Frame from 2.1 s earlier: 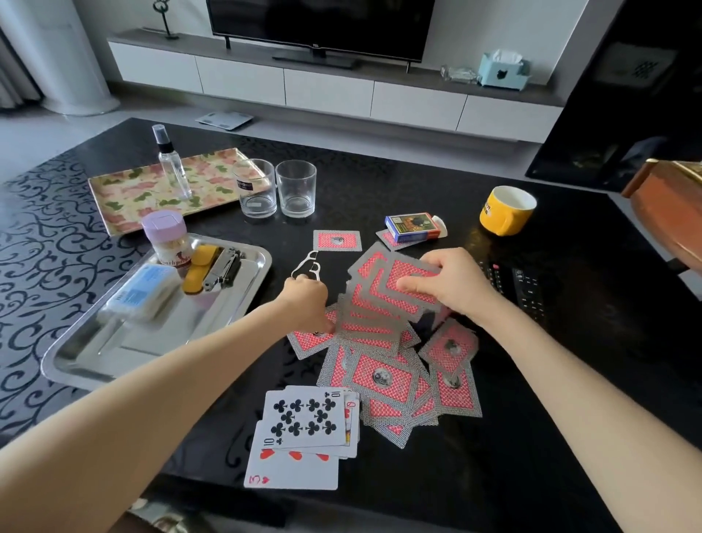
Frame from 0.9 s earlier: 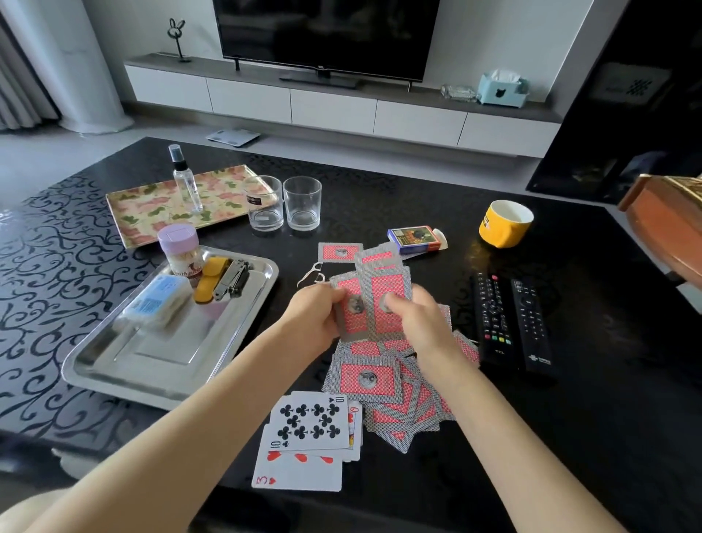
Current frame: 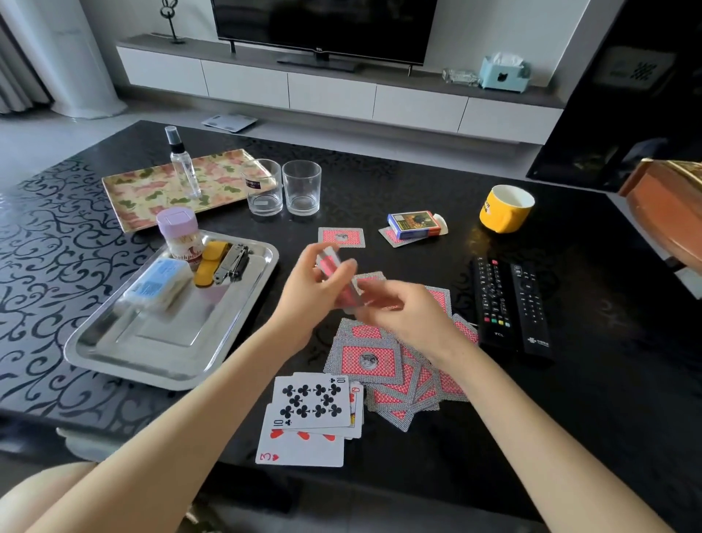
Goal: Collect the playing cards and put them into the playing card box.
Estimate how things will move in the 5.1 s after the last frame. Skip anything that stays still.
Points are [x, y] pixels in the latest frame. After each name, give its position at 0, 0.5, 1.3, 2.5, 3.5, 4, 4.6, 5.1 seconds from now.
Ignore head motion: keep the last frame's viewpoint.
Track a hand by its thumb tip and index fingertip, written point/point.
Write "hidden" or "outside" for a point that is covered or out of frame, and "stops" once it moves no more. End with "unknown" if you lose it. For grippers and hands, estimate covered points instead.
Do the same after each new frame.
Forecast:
stack of red-backed playing cards: [340, 279] [305, 290] [351, 318] [364, 317] [445, 338] [454, 355] [449, 379] [454, 370]
left hand: [356, 260]/[343, 248] [310, 261]/[308, 264] [362, 292]/[356, 280] [373, 284]/[365, 295] [389, 292]/[383, 285] [426, 318]/[433, 316] [422, 322]/[436, 324] [442, 402]/[420, 389]
right hand: [348, 312]/[347, 287] [371, 369]/[387, 319] [365, 319]/[347, 337] [445, 496]/[439, 456] [461, 339]/[465, 341] [455, 351]/[456, 330] [454, 366]/[458, 349] [471, 360]/[479, 366]

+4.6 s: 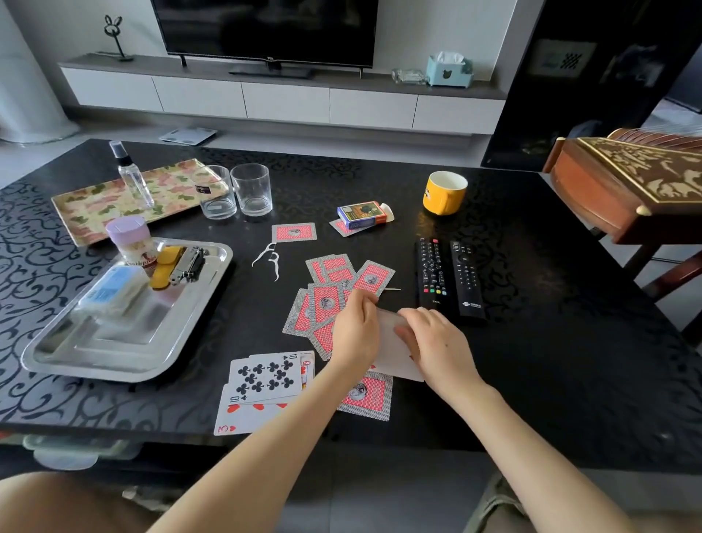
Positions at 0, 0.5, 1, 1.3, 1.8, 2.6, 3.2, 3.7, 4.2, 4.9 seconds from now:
stack of red-backed playing cards: [393, 344] [393, 335] [380, 360] [381, 390] [374, 317] [356, 344] [389, 379] [401, 442] [415, 383] [384, 357]
left hand: [363, 296]/[377, 297] [379, 359]/[363, 353] [367, 429]/[384, 409] [376, 378]/[369, 385] [293, 320]/[304, 317] [326, 299]/[333, 299] [351, 370]/[372, 339] [341, 377]/[371, 366] [356, 330]/[369, 325] [378, 321]/[393, 335]
right hand: [398, 333]/[400, 317] [405, 322]/[417, 330] [392, 353]/[399, 360] [378, 371]/[393, 391] [392, 319]/[397, 327] [343, 358]/[325, 307] [382, 458]/[367, 351] [439, 478]/[394, 415] [401, 383]/[381, 352] [365, 358]/[386, 355]

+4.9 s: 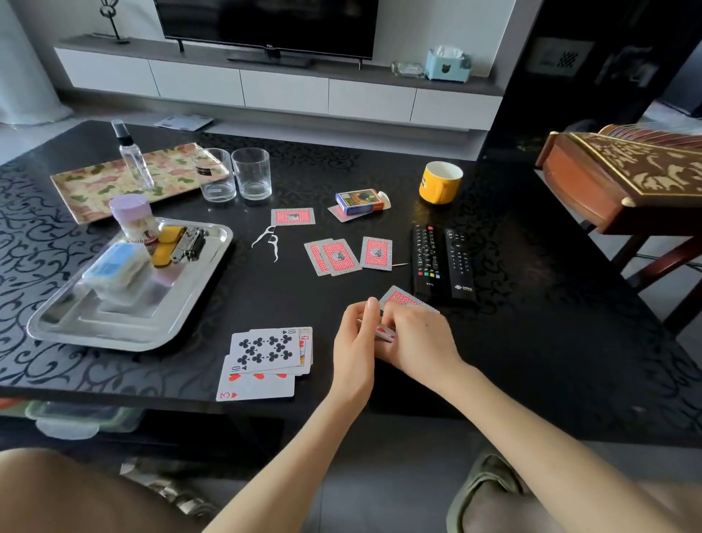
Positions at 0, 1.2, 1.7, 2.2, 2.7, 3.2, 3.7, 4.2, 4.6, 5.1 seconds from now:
stack of red-backed playing cards: [382, 330] [313, 330] [286, 365] stops
left hand: [376, 296]/[390, 311] [297, 383]/[277, 307] [276, 400]/[278, 319] [328, 274]/[308, 261] [348, 287]/[319, 257] [300, 234]/[293, 224] [305, 224]/[309, 216] [316, 235]/[310, 226] [305, 239]/[290, 227] [310, 231]/[308, 225]
right hand: [363, 333]/[383, 331] [318, 322]/[326, 308] [376, 317]/[398, 309] [387, 352]/[410, 325] [378, 267]/[395, 258] [334, 260]/[341, 255] [350, 226]/[354, 212] [354, 219]/[352, 214] [347, 250]/[332, 248] [360, 244]/[362, 246]

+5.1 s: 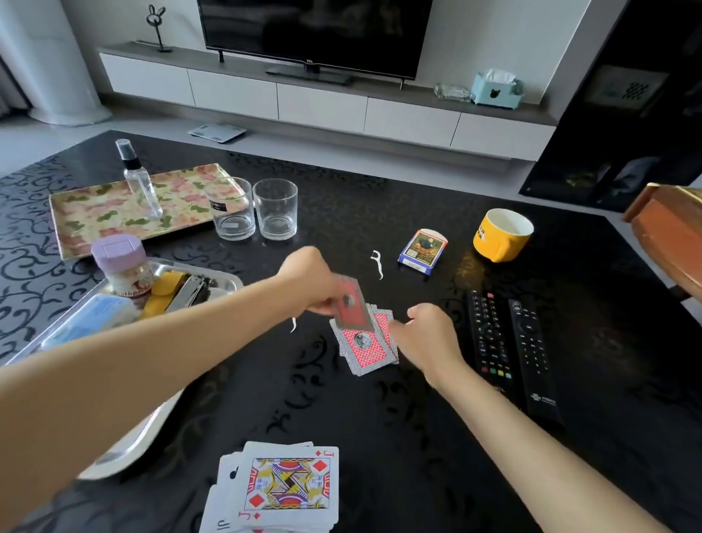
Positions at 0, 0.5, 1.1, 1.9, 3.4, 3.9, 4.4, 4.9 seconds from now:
stack of red-backed playing cards: [287, 484] [287, 484] [287, 484] [285, 459] [313, 458] [351, 441] [348, 439] [366, 465]
left hand: [332, 294]/[331, 291] [322, 334]/[316, 320] [310, 345]/[323, 340] [226, 391]/[190, 450] [244, 454]/[255, 422] [301, 419]/[313, 465] [327, 421]/[333, 415] [328, 440]/[348, 448]
right hand: [397, 318]/[398, 320] [359, 331]/[367, 327] [357, 336]/[379, 318] [281, 447]/[285, 450] [316, 483]/[312, 452] [329, 481]/[354, 427] [374, 433]/[355, 433] [364, 494]/[366, 472]

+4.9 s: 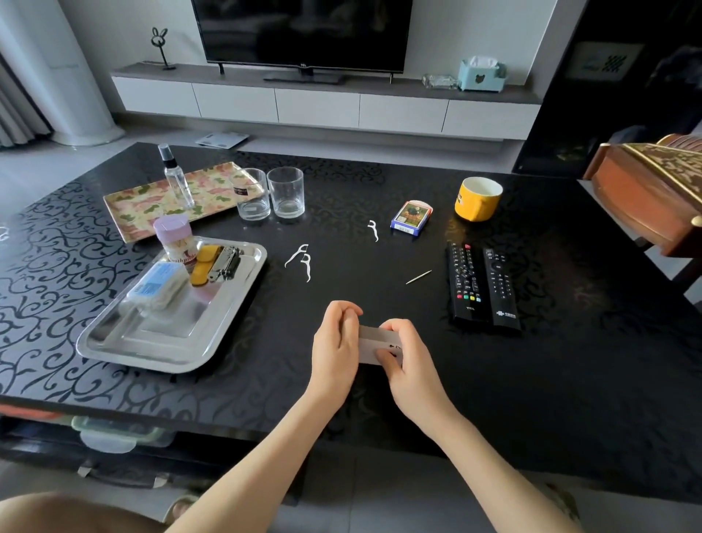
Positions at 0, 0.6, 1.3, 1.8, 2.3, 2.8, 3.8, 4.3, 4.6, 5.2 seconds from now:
stack of red-backed playing cards: [376, 345] [445, 252] [467, 208] [432, 220] [409, 251] [414, 260] [413, 282] [400, 253] [381, 259] hidden
blue and red playing card box: [411, 217] [411, 217] [424, 201] [388, 239] [346, 274] [345, 277] [360, 284] [373, 283] [374, 295] [351, 329]
left hand: [347, 313]/[360, 316] [391, 216]/[375, 223] [419, 224]/[426, 190] [377, 277]/[388, 211] [350, 304]/[348, 231] [338, 311]/[351, 230] [336, 315]/[368, 237] [357, 317]/[367, 246] [383, 319]/[364, 259] [369, 348]/[352, 289]
right hand: [373, 346]/[373, 329] [456, 250]/[461, 232] [475, 205]/[481, 193] [445, 211]/[454, 195] [417, 245]/[424, 231] [423, 258]/[419, 243] [435, 267]/[434, 245] [393, 255]/[405, 221] [389, 263]/[387, 253] [358, 320]/[354, 297]

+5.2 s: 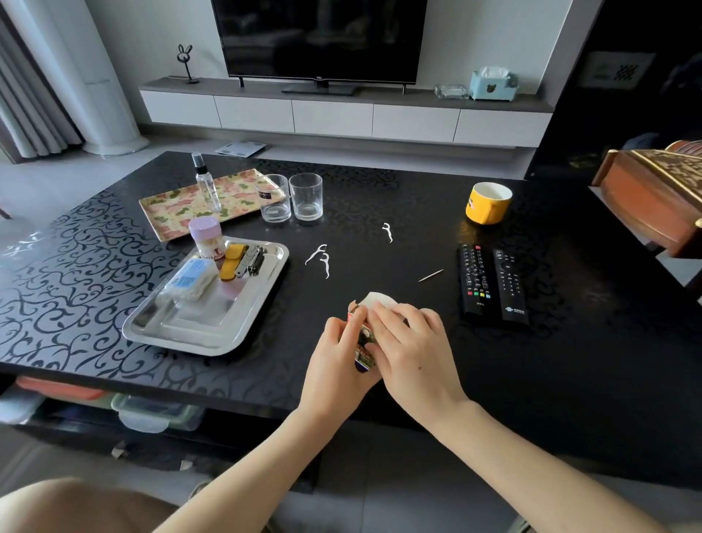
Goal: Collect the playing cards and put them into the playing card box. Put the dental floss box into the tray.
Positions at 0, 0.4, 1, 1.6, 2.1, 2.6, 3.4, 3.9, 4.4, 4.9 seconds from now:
blue and red playing card box: [366, 341] [369, 345] [367, 349] [370, 349] [369, 348] [368, 351] [239, 317] [183, 324] [184, 346] [184, 346]
dental floss box with blue label: [191, 278] [191, 278] [191, 278] [191, 278] [191, 278] [191, 278] [191, 278] [191, 278] [196, 299] [235, 283]
left hand: [384, 362]/[367, 305] [385, 348]/[364, 313] [360, 313]/[366, 302] [364, 319]/[363, 317] [363, 313]/[365, 313] [363, 325]/[362, 323] [224, 332]/[228, 317] [161, 346]/[177, 335] [175, 303]/[168, 297] [220, 292]/[212, 270]
right hand: [373, 334]/[369, 313] [382, 332]/[390, 324] [383, 324]/[382, 321] [384, 324]/[384, 324] [386, 316]/[384, 318] [382, 339]/[383, 334] [261, 320]/[249, 312] [214, 322]/[199, 317] [280, 298]/[272, 292] [264, 273]/[266, 254]

